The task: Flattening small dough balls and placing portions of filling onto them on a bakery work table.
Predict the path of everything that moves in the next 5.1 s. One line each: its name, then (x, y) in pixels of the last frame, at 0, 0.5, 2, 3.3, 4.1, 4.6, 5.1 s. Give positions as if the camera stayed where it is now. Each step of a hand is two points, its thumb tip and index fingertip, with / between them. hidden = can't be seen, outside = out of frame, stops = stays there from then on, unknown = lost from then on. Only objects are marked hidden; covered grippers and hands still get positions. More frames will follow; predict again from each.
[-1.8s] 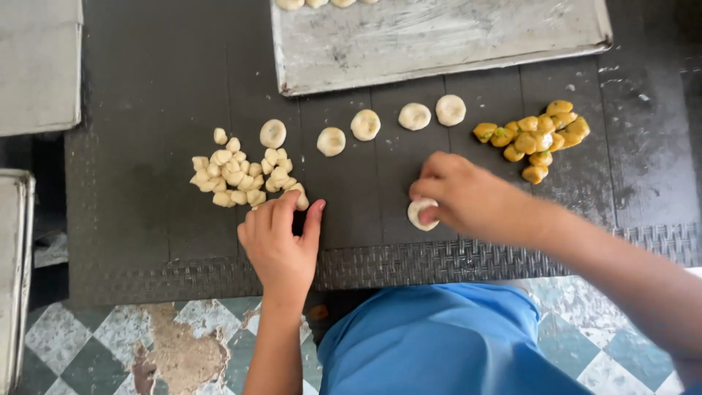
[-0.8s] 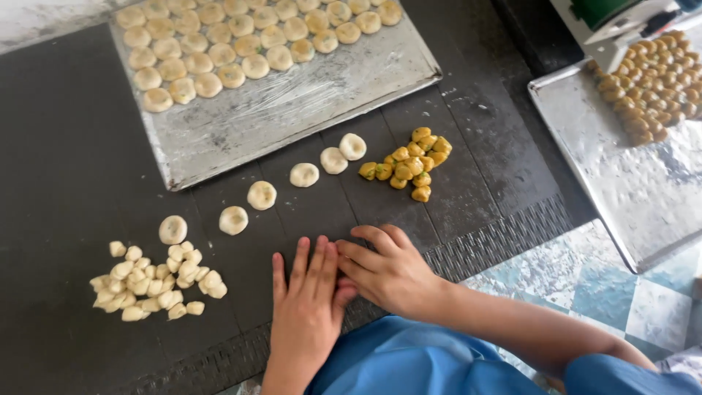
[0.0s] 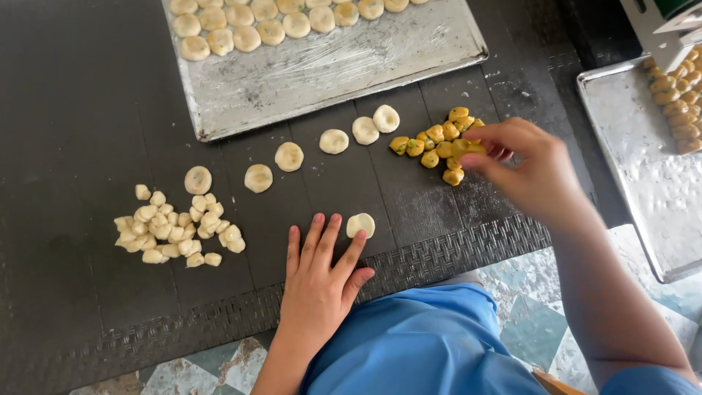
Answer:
white dough piece: (360, 226) (360, 226) (359, 230) (408, 104) (403, 108) stops
white dough piece: hidden hidden hidden (222, 253) (351, 242) (363, 228) (362, 231)
yellow filling portion: (469, 148) (362, 223) hidden hidden hidden hidden hidden
left hand: (373, 271)/(365, 231) (354, 221)/(352, 220) (356, 230)/(356, 224) (232, 251)/(225, 245) (356, 252)/(349, 237) (382, 278)/(358, 224) (382, 278)/(366, 230)
right hand: (463, 162)/(466, 140) (365, 229)/(366, 225) (366, 227)/(348, 212) (394, 138)/(411, 120) (397, 217)/(390, 192) (372, 266)/(366, 227) (425, 171)/(419, 164)

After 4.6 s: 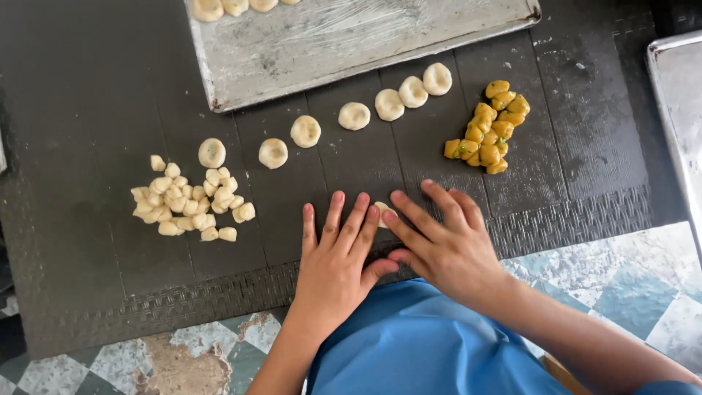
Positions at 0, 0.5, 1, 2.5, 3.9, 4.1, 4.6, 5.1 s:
white dough piece: (383, 213) (382, 216) (384, 216) (372, 214) (467, 68) (457, 69) stops
white dough piece: hidden hidden hidden hidden (261, 215) (354, 228) (373, 218) (370, 210)
yellow filling portion: (452, 148) (452, 148) (452, 148) (452, 148) (452, 148) (452, 148) (452, 148) (396, 187)
left hand: (400, 265)/(377, 207) (400, 266)/(386, 216) (380, 212)/(378, 204) (377, 227)/(377, 216) (255, 218)/(258, 218) (341, 233)/(346, 229) (383, 253)/(366, 204) (360, 214)/(357, 200)
right hand: (390, 253)/(386, 212) (455, 154)/(449, 145) (397, 213)/(400, 197) (381, 210)/(378, 209) (437, 118)/(459, 88) (370, 228)/(367, 200) (379, 242)/(367, 205) (404, 184)/(398, 169)

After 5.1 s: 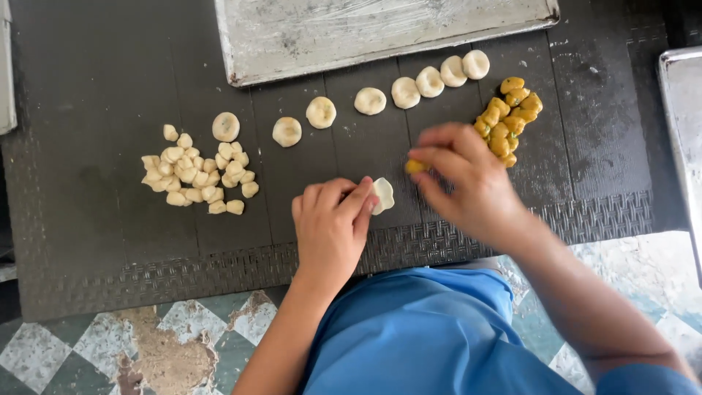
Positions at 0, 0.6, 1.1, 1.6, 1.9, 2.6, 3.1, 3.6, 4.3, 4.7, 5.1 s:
white dough piece: (381, 195) (374, 201) (381, 206) (374, 204) (384, 201) (385, 198) (388, 171) (405, 130) stops
white dough piece: hidden hidden hidden hidden hidden hidden (312, 193) (346, 194) (389, 195) stops
yellow filling portion: (415, 167) (381, 200) (381, 204) hidden hidden hidden hidden hidden hidden hidden hidden
yellow filling portion: hidden hidden hidden hidden hidden hidden hidden hidden (526, 101) (548, 93) (477, 146)
left hand: (371, 198)/(369, 184) (378, 211)/(372, 188) (370, 224)/(359, 180) (382, 214)/(377, 205) (381, 197)/(374, 180) (293, 187)/(298, 182) (310, 201)/(300, 178) (387, 221)/(385, 186) (392, 231)/(389, 197) (393, 227)/(393, 206) (383, 193)/(385, 191)
right hand: (418, 169)/(414, 153) (377, 203)/(376, 175) (389, 207)/(383, 193) (389, 202)/(381, 194) (388, 195)/(379, 174) (388, 201)/(374, 169) (389, 183)/(392, 171) (388, 209)/(389, 198) (516, 106)/(512, 86) (542, 99)/(544, 79) (468, 166)/(484, 141)

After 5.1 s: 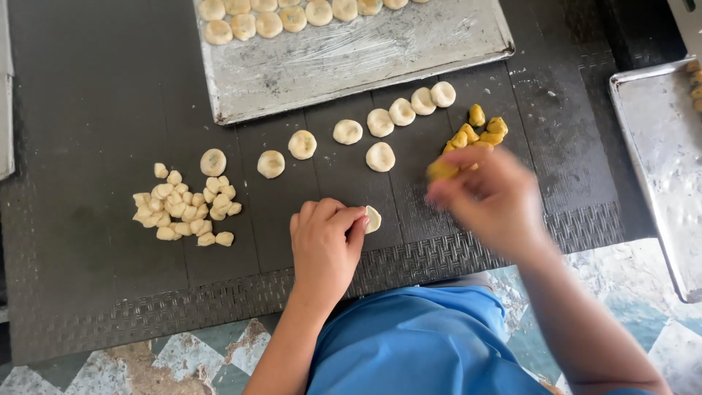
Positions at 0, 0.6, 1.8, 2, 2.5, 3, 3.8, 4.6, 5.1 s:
white dough piece: (371, 219) (360, 226) (370, 238) (375, 234) (382, 222) (352, 203) (306, 165) stops
white dough piece: hidden hidden (219, 242) (219, 242) (219, 242) (271, 241) (356, 241) (348, 245) (356, 236)
left hand: (362, 218)/(363, 215) (362, 232)/(354, 222) (368, 235)/(354, 229) (353, 241)/(359, 226) (297, 257)/(303, 239) (219, 245)/(221, 250) (358, 280)/(344, 231) (347, 275)/(338, 245) (349, 231)/(348, 225)
right hand: (435, 189)/(447, 165) (362, 232)/(359, 217) (373, 227)/(360, 210) (379, 230)/(373, 224) (381, 232)/(367, 211) (353, 224)/(342, 215) (361, 267)/(355, 231) unknown

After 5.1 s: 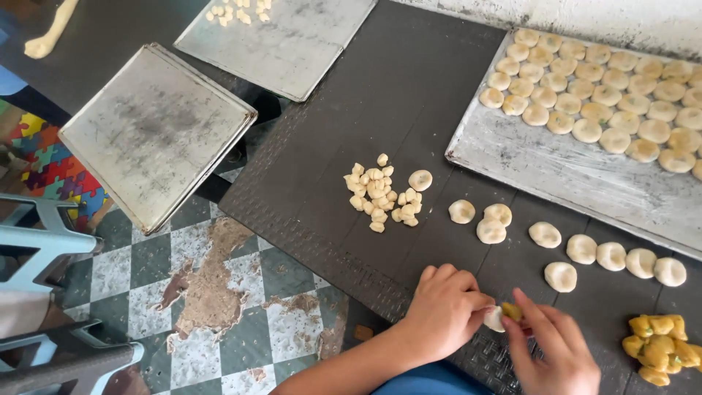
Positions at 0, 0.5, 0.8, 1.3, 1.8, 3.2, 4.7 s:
white dough piece: (495, 318) (501, 325) (522, 334) (556, 326) (517, 319) (641, 289) (603, 284)
yellow filling portion: (511, 312) (506, 327) (533, 344) hidden hidden hidden hidden
left hand: (490, 309)/(492, 304) (494, 331)/(504, 311) (503, 340)/(515, 325) (502, 333)/(511, 305) (494, 320)/(507, 315) (414, 215)/(415, 211) (527, 345)/(532, 305)
right hand: (509, 311)/(518, 292) (513, 334)/(508, 308) (533, 360)/(536, 317) (540, 315)/(525, 297) (529, 316)/(533, 295) (624, 299)/(626, 299) outside

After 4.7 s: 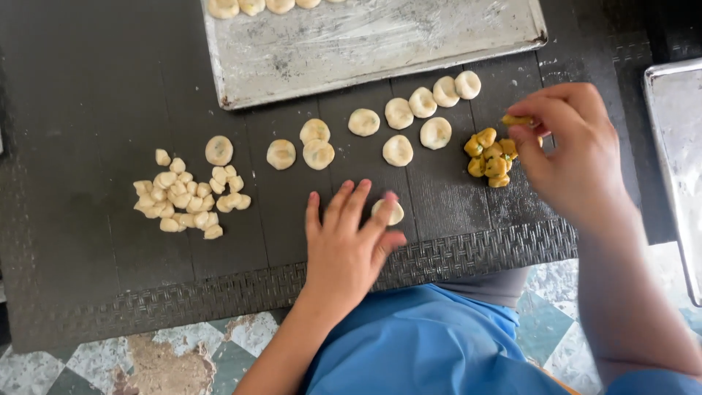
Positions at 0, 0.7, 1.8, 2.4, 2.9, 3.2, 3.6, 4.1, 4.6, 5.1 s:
white dough piece: (387, 212) (384, 217) (391, 215) (387, 224) (386, 231) (507, 98) (502, 93) stops
white dough piece: hidden hidden hidden hidden hidden hidden (405, 210) (397, 220) stops
yellow filling portion: (517, 120) (388, 214) hidden hidden hidden hidden hidden hidden hidden hidden
yellow filling portion: hidden hidden hidden hidden hidden hidden (533, 140) (533, 140) (521, 139) (509, 139)
left hand: (407, 236)/(391, 199) (380, 222)/(381, 206) (386, 218)/(388, 212) (365, 234)/(376, 222) (224, 188)/(212, 177) (222, 186)/(217, 178) (346, 236)/(344, 224) (409, 275)/(390, 215) (411, 268)/(403, 224) (386, 221)/(388, 204)
right hand: (521, 128)/(513, 117) (385, 215)/(387, 204) (394, 217)/(387, 196) (392, 230)/(386, 198) (384, 241)/(386, 226) (488, 125)/(497, 134) (398, 217)/(395, 207) (398, 264)/(395, 220) (501, 148)/(478, 115) (510, 143)/(496, 125)

